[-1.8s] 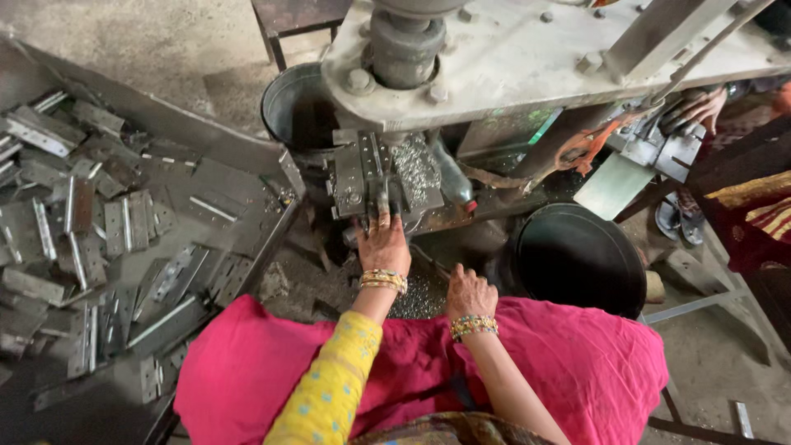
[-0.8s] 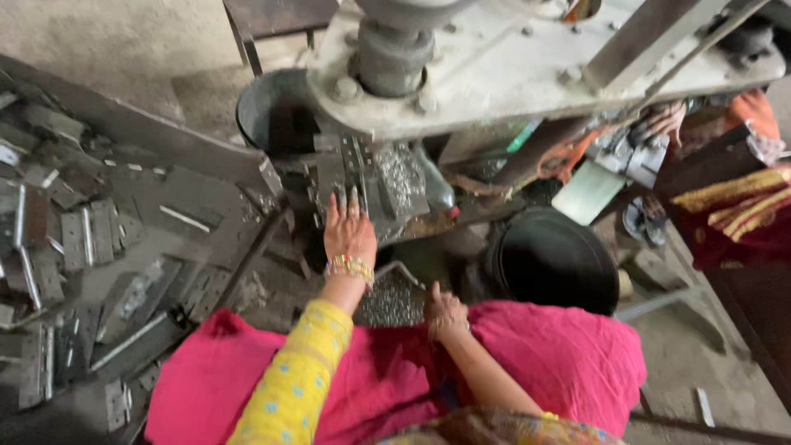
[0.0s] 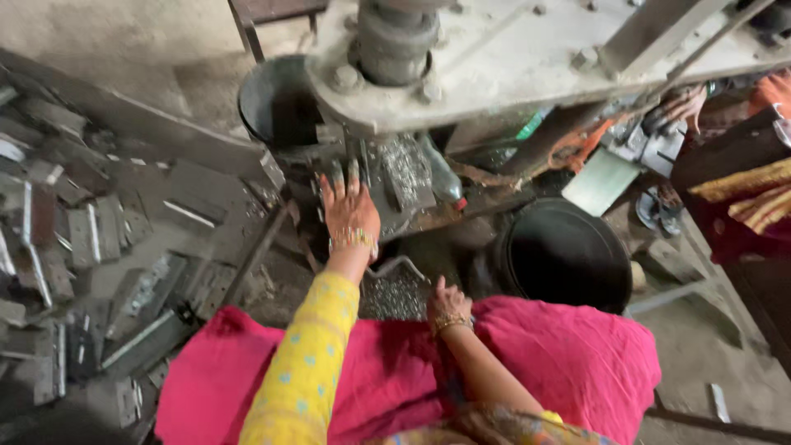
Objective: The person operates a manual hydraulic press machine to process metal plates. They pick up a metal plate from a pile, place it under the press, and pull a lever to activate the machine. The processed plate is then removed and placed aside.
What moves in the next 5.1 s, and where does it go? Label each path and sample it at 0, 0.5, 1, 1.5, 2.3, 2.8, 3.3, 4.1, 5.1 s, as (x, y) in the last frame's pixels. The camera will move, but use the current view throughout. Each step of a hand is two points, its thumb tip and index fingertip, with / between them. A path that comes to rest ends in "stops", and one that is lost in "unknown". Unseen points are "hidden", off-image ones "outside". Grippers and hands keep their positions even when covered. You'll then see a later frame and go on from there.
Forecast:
perforated steel hinge: (360, 164) (363, 155) (364, 160) (372, 179) (372, 218) (398, 240) (385, 211) (369, 189) (365, 170)
left hand: (366, 197)/(361, 178) (368, 196)/(362, 167) (368, 194)/(363, 173) (385, 199)/(392, 186) (372, 222)/(372, 221) (360, 240)/(359, 222) (359, 210)/(355, 196) (375, 206)/(368, 191) (365, 192)/(362, 186)
right hand: (433, 297)/(443, 276) (437, 285)/(442, 278) (432, 325)/(438, 275) (442, 279)/(445, 275) (445, 284)/(447, 276) (422, 241)/(411, 242) (413, 246)/(435, 227) (445, 284)/(451, 282) (441, 277)/(445, 267)

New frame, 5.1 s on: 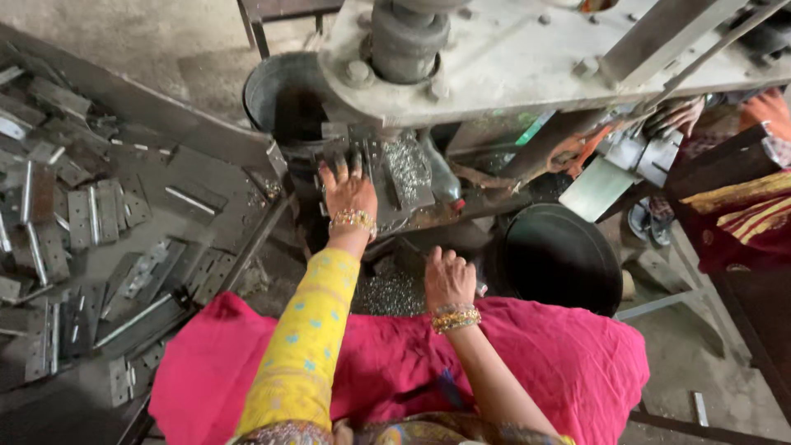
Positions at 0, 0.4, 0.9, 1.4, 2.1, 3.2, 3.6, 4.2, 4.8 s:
perforated steel hinge: (363, 164) (362, 157) (364, 145) (364, 145) (364, 145) (364, 145) (359, 127) hidden hidden
perforated steel hinge: (192, 198) (192, 198) (192, 198) (185, 205) (321, 191) (368, 191) (363, 175) (358, 154) (358, 143)
left hand: (363, 186)/(361, 181) (368, 193)/(367, 175) (342, 186)/(335, 169) (221, 218)/(194, 205) (311, 185)/(302, 169) (377, 215)/(368, 210) (376, 207)/(369, 203) (369, 179)/(362, 164) (369, 197)/(364, 166)
right hand: (438, 271)/(442, 263) (438, 280)/(443, 263) (439, 282)/(447, 280) (444, 276)/(448, 270) (440, 269)/(443, 265) (437, 274)/(445, 271) (438, 292)/(448, 279) (440, 279)/(445, 257) (437, 275)/(442, 263)

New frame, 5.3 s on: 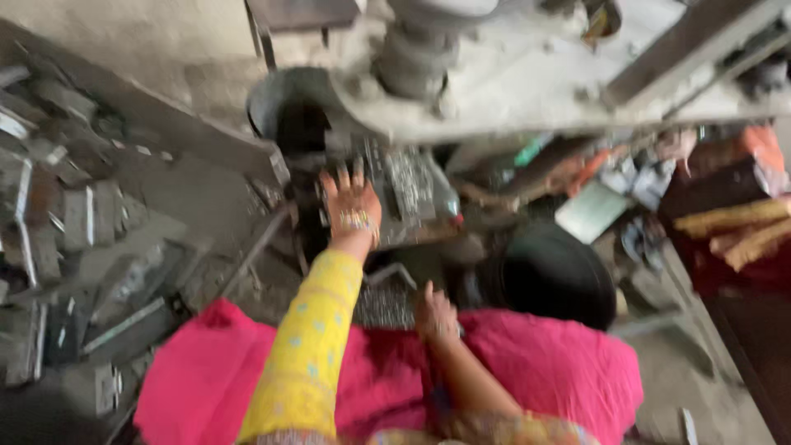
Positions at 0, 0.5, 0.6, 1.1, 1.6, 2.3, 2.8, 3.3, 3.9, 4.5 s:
bent metal lever handle: (407, 276) (409, 260) (412, 263) (410, 257) (408, 261) (410, 273) (409, 275) (406, 267) (418, 267) (413, 268)
perforated steel hinge: (366, 172) (382, 213) (384, 189) (368, 200) (366, 196) (372, 183) (368, 168) (361, 151) (366, 157) (366, 157)
shiny steel hinge: (131, 278) (131, 278) (131, 278) (131, 278) (131, 278) (131, 278) (131, 278) (131, 278) (71, 300) (126, 241)
long dark steel hinge: (126, 328) (126, 328) (126, 328) (126, 328) (126, 328) (126, 328) (126, 328) (126, 328) (152, 276) (229, 197)
left hand: (369, 196)/(366, 177) (381, 221)/(385, 205) (391, 188)/(390, 182) (384, 222)/(368, 215) (371, 217)/(365, 208) (377, 217)/(371, 201) (371, 223)/(367, 206) (372, 194)/(367, 174) (162, 311)/(156, 316) (49, 355)/(16, 368)
right hand: (418, 297)/(430, 277) (436, 279)/(439, 276) (436, 279)/(438, 277) (438, 277)/(443, 275) (432, 285)/(438, 278) (427, 296)/(435, 277) (426, 325)/(437, 290) (422, 293)/(430, 286) (439, 285)/(443, 282) (436, 284)/(439, 285)

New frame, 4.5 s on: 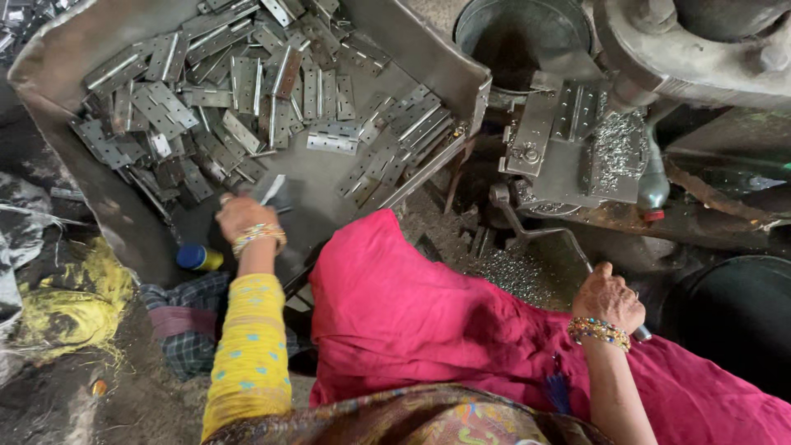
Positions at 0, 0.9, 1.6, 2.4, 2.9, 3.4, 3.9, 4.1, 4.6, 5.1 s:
bent metal lever handle: (577, 250) (577, 235) (578, 233) (569, 251) (564, 247) (570, 262) (567, 248) (575, 240) (578, 252) (568, 247)
perforated steel hinge: (576, 112) (576, 112) (576, 112) (581, 98) (587, 69) hidden hidden hidden hidden hidden
perforated steel hinge: (262, 192) (597, 144) (575, 158) (573, 151) (581, 124) (589, 121) (592, 94) (577, 154) (576, 162) (576, 142)
left hand: (263, 207)/(245, 209) (568, 154)/(565, 140) (560, 186)/(551, 182) (563, 181)/(552, 161) (572, 158)/(565, 135) (565, 160)/(564, 142) (563, 156)/(570, 125) (560, 189)/(556, 152) (577, 169)/(569, 165) (580, 170)/(567, 147)
right hand: (599, 276)/(601, 279) (592, 263)/(602, 262) (598, 261)/(605, 257) (580, 281)/(595, 269) (577, 290)/(597, 270) (577, 293)/(597, 273) (572, 291)/(589, 282) (602, 278)/(607, 274) (604, 277)/(608, 277) (591, 288)/(601, 274)

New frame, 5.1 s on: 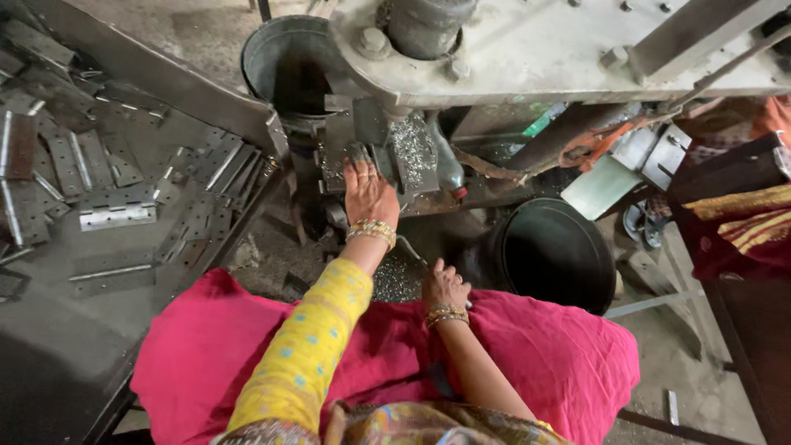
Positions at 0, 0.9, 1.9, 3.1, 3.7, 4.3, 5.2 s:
bent metal lever handle: (412, 250) (412, 258) (414, 247) (423, 234) (416, 246) (411, 256) (413, 257)
perforated steel hinge: (371, 166) (378, 174) (378, 134) (378, 134) (378, 134) (368, 110) hidden
perforated steel hinge: hidden hidden hidden (219, 172) (384, 212) (371, 160) (374, 146)
left hand: (390, 185)/(375, 168) (387, 197)/(376, 176) (377, 178)/(374, 158) (231, 188)/(229, 183) (380, 210)/(376, 196) (377, 186)/(370, 169) (376, 176)/(372, 162)
right hand: (439, 277)/(443, 263) (430, 288)/(439, 271) (430, 279)/(437, 266) (433, 255)/(445, 238) (421, 227)/(431, 208) (433, 287)/(442, 270) (426, 287)/(436, 270)

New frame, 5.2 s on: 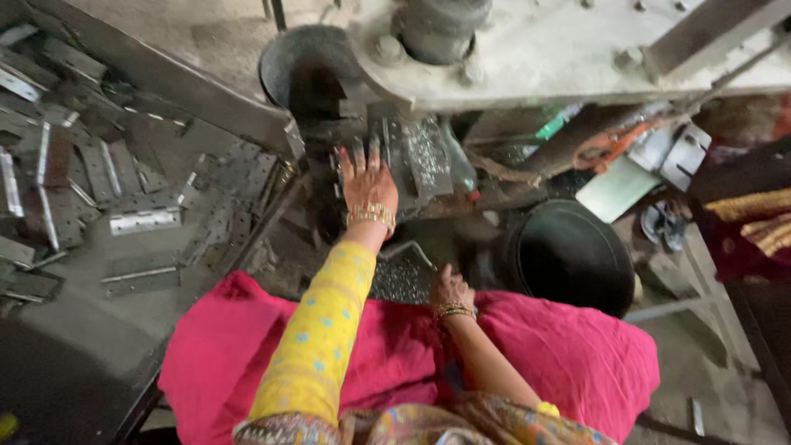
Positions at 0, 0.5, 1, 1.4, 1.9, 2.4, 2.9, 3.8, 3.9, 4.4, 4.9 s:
bent metal lever handle: (423, 253) (426, 256) (420, 235) (421, 239) (423, 249) (422, 249) (423, 247) (433, 246) (433, 250) (432, 247) hidden
perforated steel hinge: (382, 143) (386, 132) (391, 167) (384, 192) (385, 166) (383, 164) (380, 147) (389, 128) stops
perforated steel hinge: hidden hidden hidden hidden hidden hidden hidden hidden (251, 160) (241, 163) (371, 190)
left hand: (385, 173)/(381, 159) (387, 171)/(382, 157) (402, 183)/(400, 169) (385, 220)/(380, 201) (391, 188)/(384, 182) (386, 191)/(380, 187) (380, 179)/(376, 167) (316, 183)/(304, 171) (272, 185)/(261, 178) (240, 177)/(240, 181) (343, 189)/(342, 175)
right hand: (436, 283)/(447, 266) (439, 282)/(450, 260) (441, 254)/(445, 250) (441, 257)/(447, 256) (444, 269)/(450, 256) (443, 268)/(450, 254) (444, 277)/(451, 260) (451, 267)/(459, 262) (446, 272)/(456, 261) (446, 264)/(453, 257) (431, 221)/(452, 200)

